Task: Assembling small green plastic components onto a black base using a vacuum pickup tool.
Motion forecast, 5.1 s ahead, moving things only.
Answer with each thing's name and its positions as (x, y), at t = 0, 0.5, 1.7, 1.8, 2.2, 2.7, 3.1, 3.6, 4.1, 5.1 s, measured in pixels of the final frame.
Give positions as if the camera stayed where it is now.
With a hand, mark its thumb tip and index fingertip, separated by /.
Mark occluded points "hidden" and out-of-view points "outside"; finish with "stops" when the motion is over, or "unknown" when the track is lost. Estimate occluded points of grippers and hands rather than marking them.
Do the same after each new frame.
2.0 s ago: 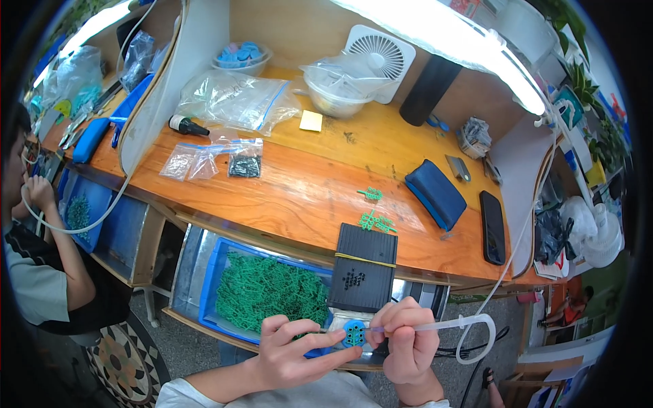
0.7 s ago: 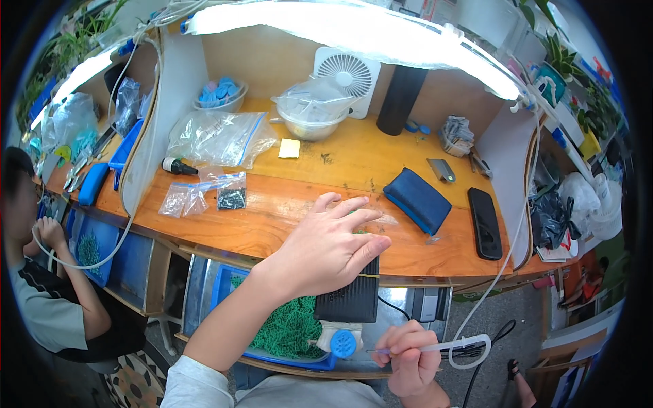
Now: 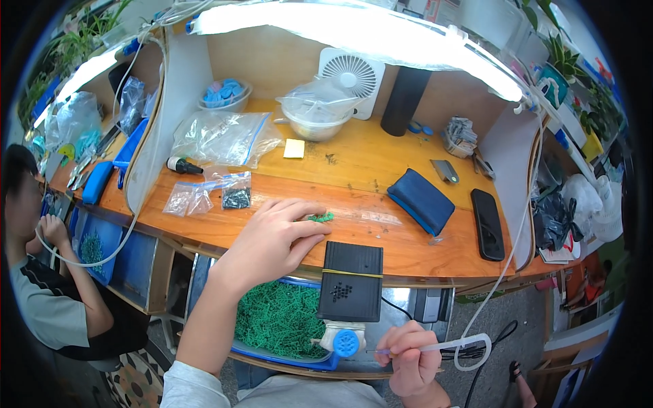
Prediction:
vacuum pickup pen with clear tube: (428, 347) (425, 344) (426, 343) (426, 341) (429, 331) (430, 331) (418, 330) (399, 335) (400, 337) (402, 341)
green plastic sprig: hidden (312, 250) (316, 268) (326, 290) (352, 344) stops
green plastic sprig: (321, 217) hidden (295, 238) stops
left hand: (320, 241)/(328, 231) (310, 261)/(323, 232) (316, 284)/(319, 275) (327, 306)/(331, 298) (342, 354)/(359, 354) (338, 357)/(351, 356) (336, 363)/(353, 357) (344, 362)/(352, 352) stops

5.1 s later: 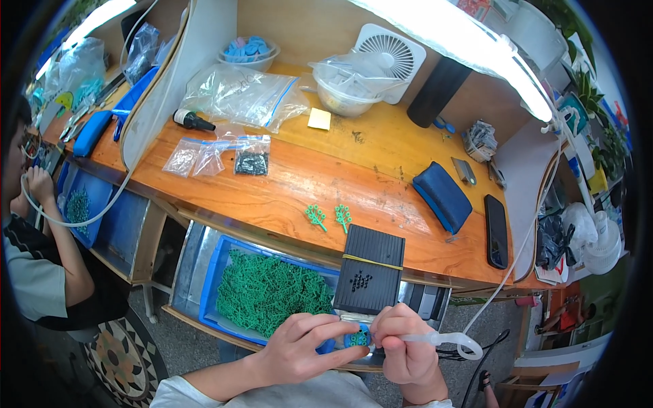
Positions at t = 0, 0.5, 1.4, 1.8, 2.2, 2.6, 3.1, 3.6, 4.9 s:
vacuum pickup pen with clear tube: (420, 339) (420, 347) (423, 336) (420, 348) (435, 311) (431, 303) (419, 342) (419, 353) (410, 340)
right hand: (383, 342)/(375, 334) (375, 343)/(371, 335) (397, 341)/(382, 334) (377, 349)/(371, 340) (398, 313)/(388, 310) (391, 304)/(387, 306) (380, 351)/(373, 343) (373, 355)/(368, 349) (362, 338)/(361, 333)

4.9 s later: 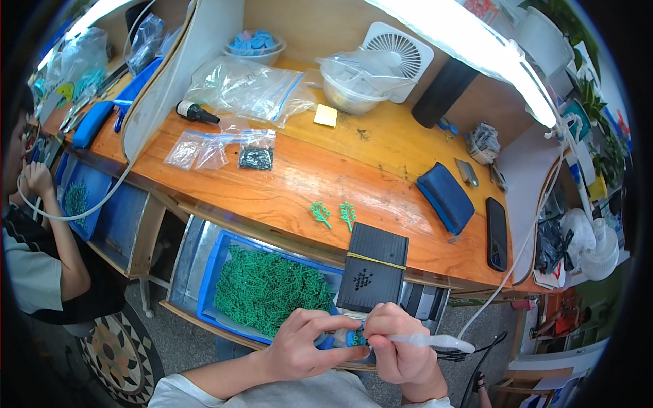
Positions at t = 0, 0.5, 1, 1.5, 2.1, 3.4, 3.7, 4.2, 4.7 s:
vacuum pickup pen with clear tube: (412, 340) (436, 306) (431, 303) (416, 342) (430, 324) (409, 354) (406, 365) (419, 285) (432, 304)
right hand: (364, 338)/(363, 332) (400, 306)/(391, 304) (391, 302)/(388, 305) (370, 341)/(368, 336) (381, 321)/(377, 322) (359, 350)/(359, 346) (356, 354)/(358, 350) (384, 282)/(383, 285) (393, 299)/(387, 301)

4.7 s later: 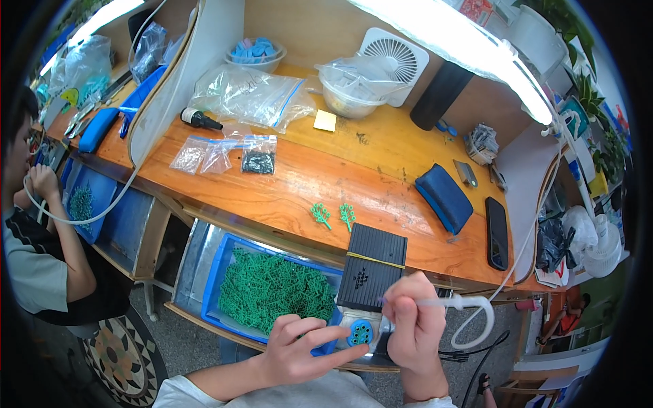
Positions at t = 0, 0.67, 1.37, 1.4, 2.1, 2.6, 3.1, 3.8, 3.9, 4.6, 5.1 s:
vacuum pickup pen with clear tube: (431, 302) (435, 328) (445, 328) (445, 328) (445, 329) (443, 330) (415, 330) (418, 302) (416, 297) (418, 345) (427, 300)
green plastic sprig: (320, 215) (320, 215) (320, 215) (320, 215) (346, 284) (361, 336) stops
left hand: (342, 351)/(364, 349) (345, 350)/(361, 346) (313, 267)/(329, 242) (312, 264)/(329, 240) (334, 306)/(346, 301) (346, 357)/(363, 352) stops
right hand: (391, 298)/(386, 300) (411, 330)/(394, 322) (433, 326)/(415, 321) (433, 326)/(415, 321) (427, 328)/(410, 320) (423, 333)/(403, 325) (373, 332)/(370, 327) (380, 294)/(379, 291) (380, 291)/(378, 288) (375, 343)/(374, 334) (388, 295)/(387, 295)

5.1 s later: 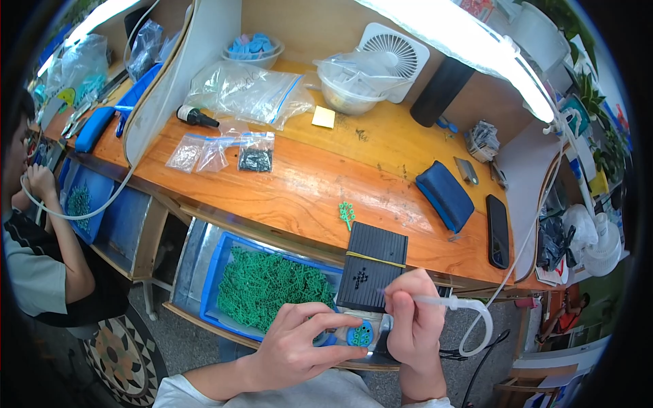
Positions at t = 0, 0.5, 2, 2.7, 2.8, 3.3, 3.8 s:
vacuum pickup pen with clear tube: (428, 300) (430, 317) (427, 330) (418, 356) (427, 340) (418, 289) (410, 333)
right hand: (389, 295)/(388, 295) (387, 314)/(386, 313) (395, 335)/(383, 333) (376, 353)/(372, 346) (385, 344)/(377, 340) (380, 286)/(379, 286) (366, 333)/(365, 329)

